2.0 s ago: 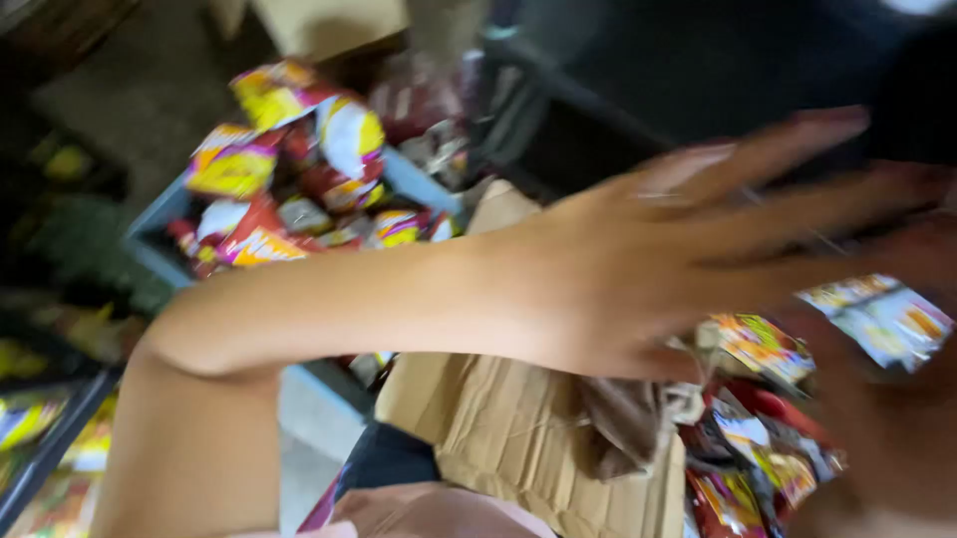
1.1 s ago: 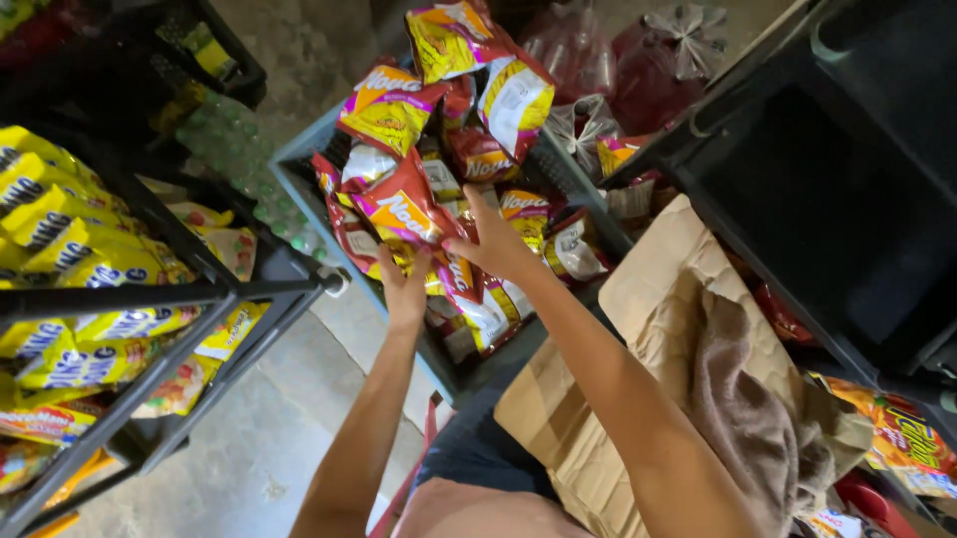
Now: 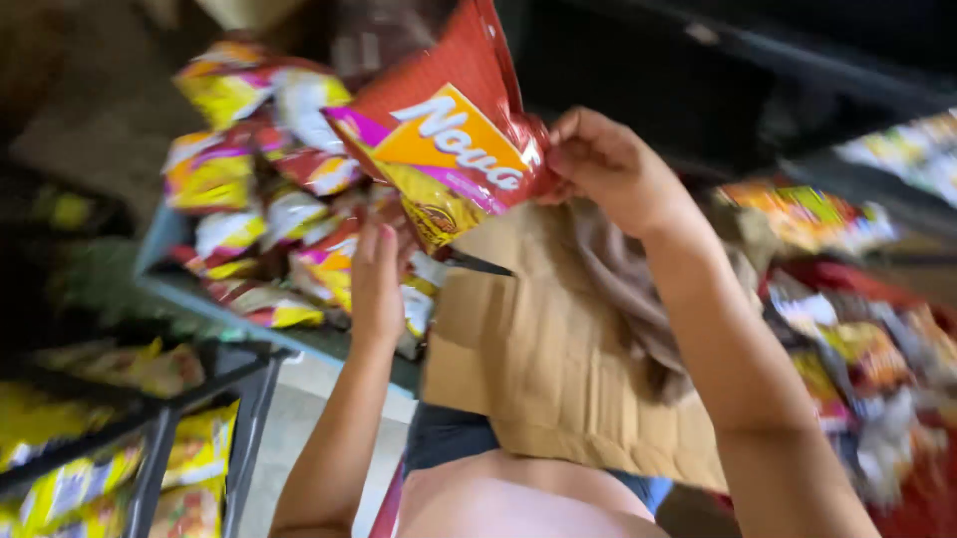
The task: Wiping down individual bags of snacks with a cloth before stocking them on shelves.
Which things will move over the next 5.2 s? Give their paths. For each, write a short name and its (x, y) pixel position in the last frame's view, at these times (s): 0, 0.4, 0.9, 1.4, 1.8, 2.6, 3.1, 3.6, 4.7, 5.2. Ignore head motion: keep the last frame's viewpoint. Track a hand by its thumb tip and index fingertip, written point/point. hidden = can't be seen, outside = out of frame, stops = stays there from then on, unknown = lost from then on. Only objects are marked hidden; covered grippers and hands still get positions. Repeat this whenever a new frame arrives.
red and yellow Nova snack bag: (446, 142) (644, 201) (579, 218) (567, 252) (598, 271) (567, 279) (576, 272) (571, 294) (579, 277) (580, 271)
brown cloth: (628, 291) (628, 291) (628, 291) (663, 300) (692, 308) (678, 306) (686, 301) (679, 294) (679, 298) (691, 297)
left hand: (390, 226)/(392, 204) (497, 224)/(534, 215) (494, 238)/(492, 258) (492, 258)/(490, 268) (543, 282)/(533, 294) (524, 283)/(519, 293) (524, 286)/(518, 295) (524, 287)/(509, 304) (527, 290)/(514, 310) (516, 292)/(513, 298)
right hand: (558, 160)/(552, 140) (689, 224)/(685, 212) (640, 218)/(633, 220) (633, 219)/(639, 219) (651, 216)/(656, 212) (545, 244)/(564, 224) (568, 222)/(574, 196) (512, 264)/(517, 236) (547, 228)/(558, 214) (574, 211)/(587, 201)

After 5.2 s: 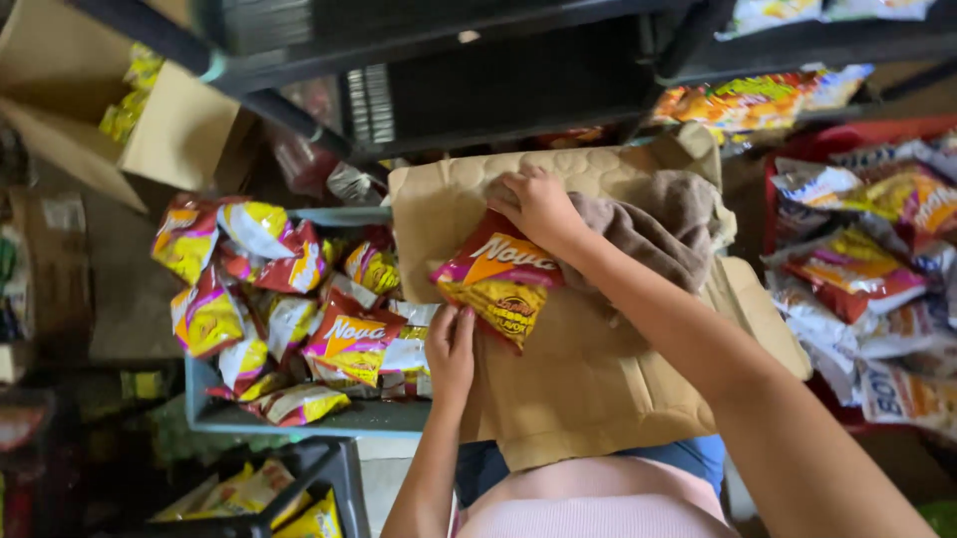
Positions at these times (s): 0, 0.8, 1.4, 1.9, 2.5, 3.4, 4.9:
red and yellow Nova snack bag: (498, 276) (488, 293) (492, 280) (477, 264) (461, 252) (463, 253) (471, 252)
brown cloth: (643, 232) (627, 251) (637, 240) (653, 236) (638, 245) (631, 238) (645, 247)
left hand: (469, 311)/(472, 315) (482, 312)/(470, 327) (481, 309)/(473, 327) (462, 305)/(467, 312) (487, 306)/(478, 324) (492, 308)/(478, 330) (494, 314)/(481, 330)
right hand: (492, 206)/(501, 188) (485, 280)/(494, 261) (507, 232)/(511, 208) (514, 226)/(520, 198) (479, 271)/(473, 243) (488, 232)/(504, 222) (515, 238)/(520, 219)

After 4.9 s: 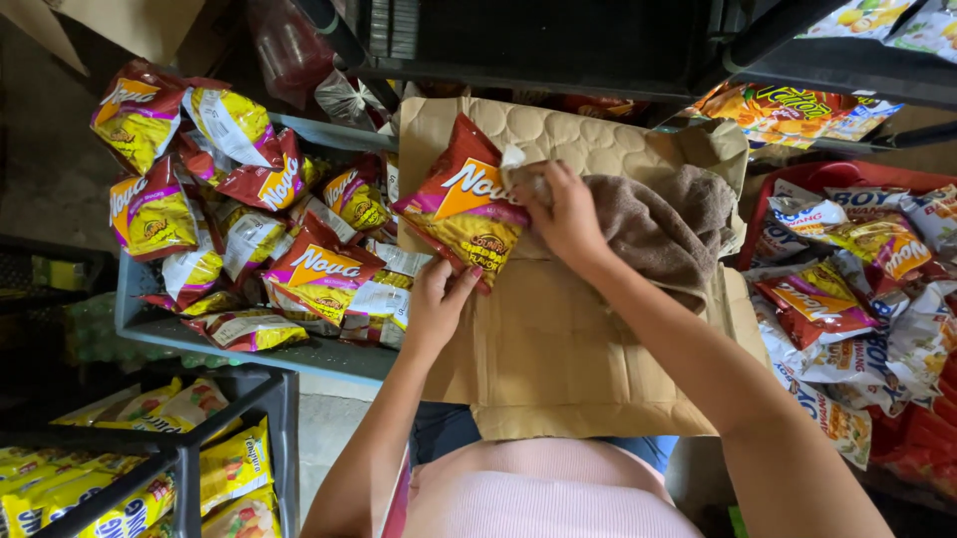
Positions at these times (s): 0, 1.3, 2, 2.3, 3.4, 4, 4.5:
red and yellow Nova snack bag: (467, 202) (513, 279) (520, 271) (524, 267) (519, 273) (522, 269) (535, 261)
left hand: (481, 272)/(463, 287) (469, 238)/(465, 237) (446, 247)/(461, 247) (446, 242)/(461, 244) (451, 230)/(464, 230) (451, 231)/(466, 225) (457, 236)/(468, 235)
right hand: (516, 195)/(525, 175) (517, 230)/(517, 203) (519, 220)/(522, 199) (528, 206)/(531, 181) (505, 217)/(511, 200) (521, 199)/(527, 183) (530, 175)/(545, 154)

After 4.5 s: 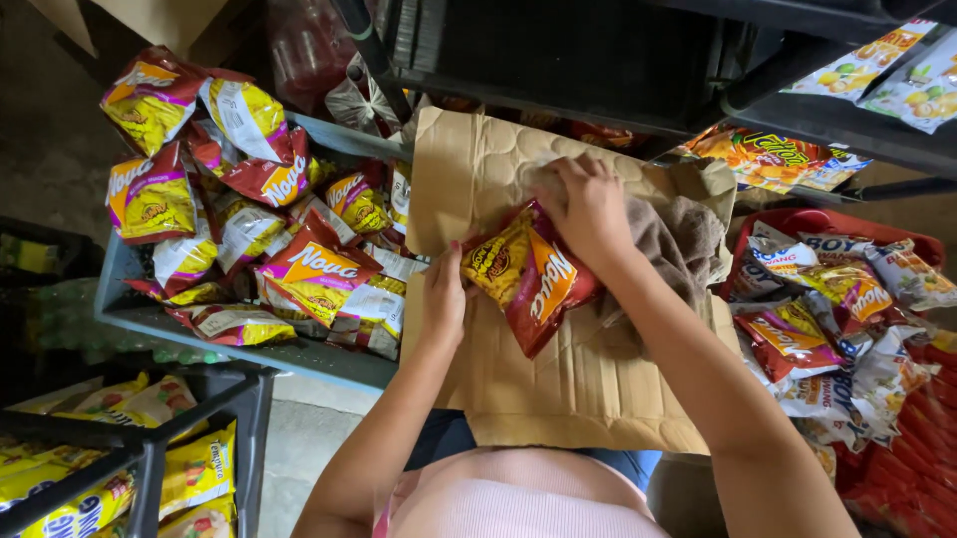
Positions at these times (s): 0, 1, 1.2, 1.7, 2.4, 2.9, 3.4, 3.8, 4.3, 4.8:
red and yellow Nova snack bag: (529, 273) (519, 281) (520, 281) (524, 278) (510, 282) (486, 288) (520, 286) (528, 293) (524, 245) (523, 248)
brown cloth: (655, 244) (647, 247) (651, 248) (652, 248) (645, 264) (656, 261) (641, 262) (642, 271) (629, 260) (630, 262)
left hand: (457, 243)/(465, 244) (456, 244)/(464, 243) (457, 241)/(472, 234) (456, 240)/(471, 227) (475, 207)/(484, 205) (477, 191)/(495, 223) (521, 202)/(530, 216) (552, 186)/(561, 207) (516, 244)/(499, 206) (505, 224)/(504, 239)
right hand: (532, 190)/(548, 171) (522, 235)/(520, 211) (519, 224)/(522, 207) (531, 213)/(538, 199) (650, 191)/(622, 195) (669, 198)/(630, 192) (602, 220)/(588, 217) (577, 250)/(562, 241) (591, 204)/(584, 208) (582, 209)/(577, 214)

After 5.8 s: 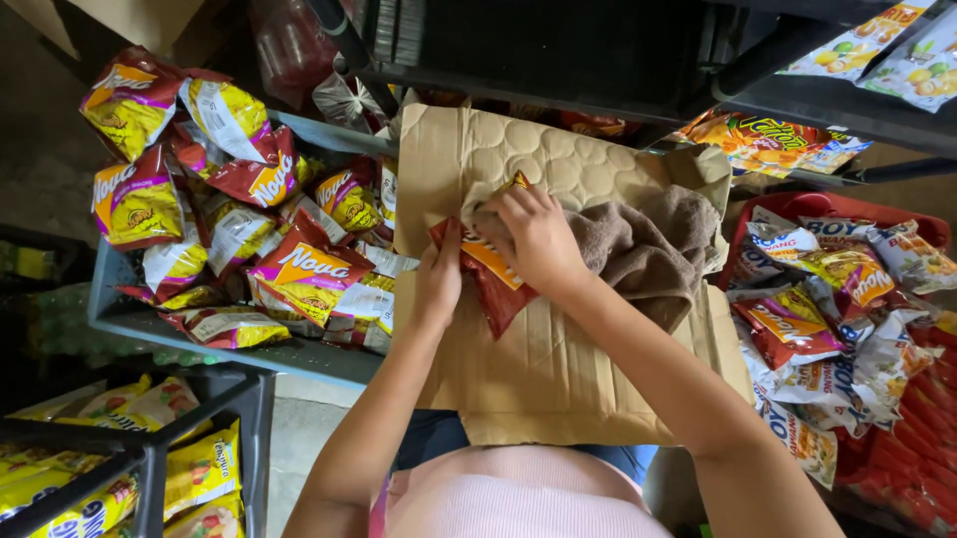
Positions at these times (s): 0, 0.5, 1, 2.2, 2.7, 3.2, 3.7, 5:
red and yellow Nova snack bag: (495, 266) (502, 257) (501, 250) (495, 266) (500, 259) (502, 251) stops
brown cloth: (628, 251) (642, 249) (642, 246) (630, 250) (642, 250) stops
left hand: (463, 219)/(470, 232) (461, 220)/(471, 233) (458, 221)/(472, 238) (453, 224)/(469, 241) (460, 217)/(473, 242) (461, 220)/(475, 245) (459, 220)/(470, 240) (461, 223)/(476, 253)
right hand: (482, 232)/(488, 207) (499, 202)/(510, 188) (513, 191)/(527, 176) (470, 223)/(474, 200) (490, 200)/(497, 179) (508, 185)/(518, 169) (532, 165)/(548, 163) (523, 194)/(528, 176)

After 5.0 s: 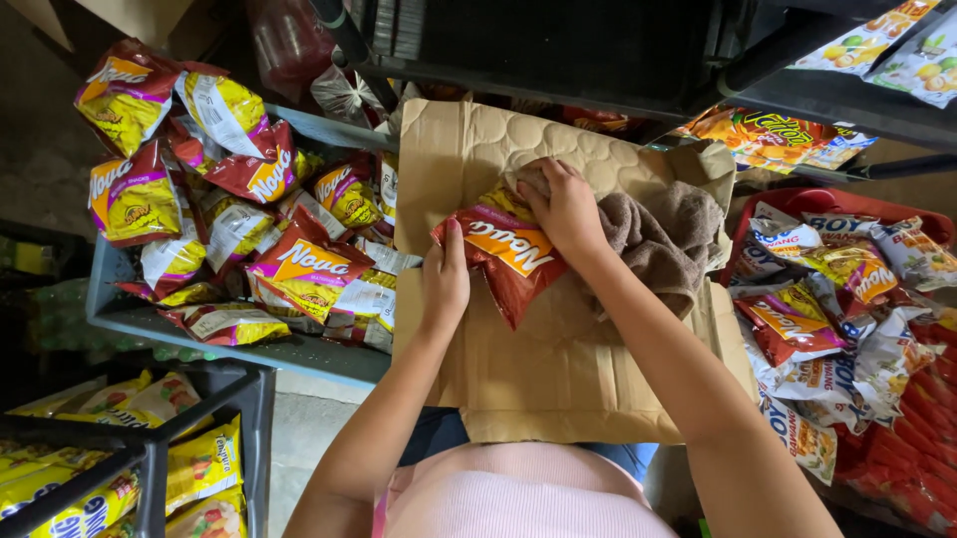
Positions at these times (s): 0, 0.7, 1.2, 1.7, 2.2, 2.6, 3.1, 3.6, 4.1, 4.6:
red and yellow Nova snack bag: (504, 247) (499, 263) (504, 253) (507, 246) (513, 269) (523, 287) (521, 273) (531, 258) (527, 254) (522, 269)
left hand: (460, 219)/(475, 249) (459, 219)/(473, 235) (458, 223)/(475, 246) (458, 220)/(474, 240) (497, 202)/(495, 248) (556, 211)/(527, 232) (503, 226)/(496, 252) (510, 236)/(499, 223) (487, 225)/(490, 226) (468, 239)/(467, 247)
right hand: (522, 190)/(527, 171) (489, 230)/(494, 205) (501, 186)/(507, 167) (530, 182)/(534, 169) (574, 175)/(593, 133) (544, 262)/(537, 185) (543, 246)/(544, 198) (550, 234)/(558, 189) (567, 189)/(588, 153) (514, 217)/(509, 201)

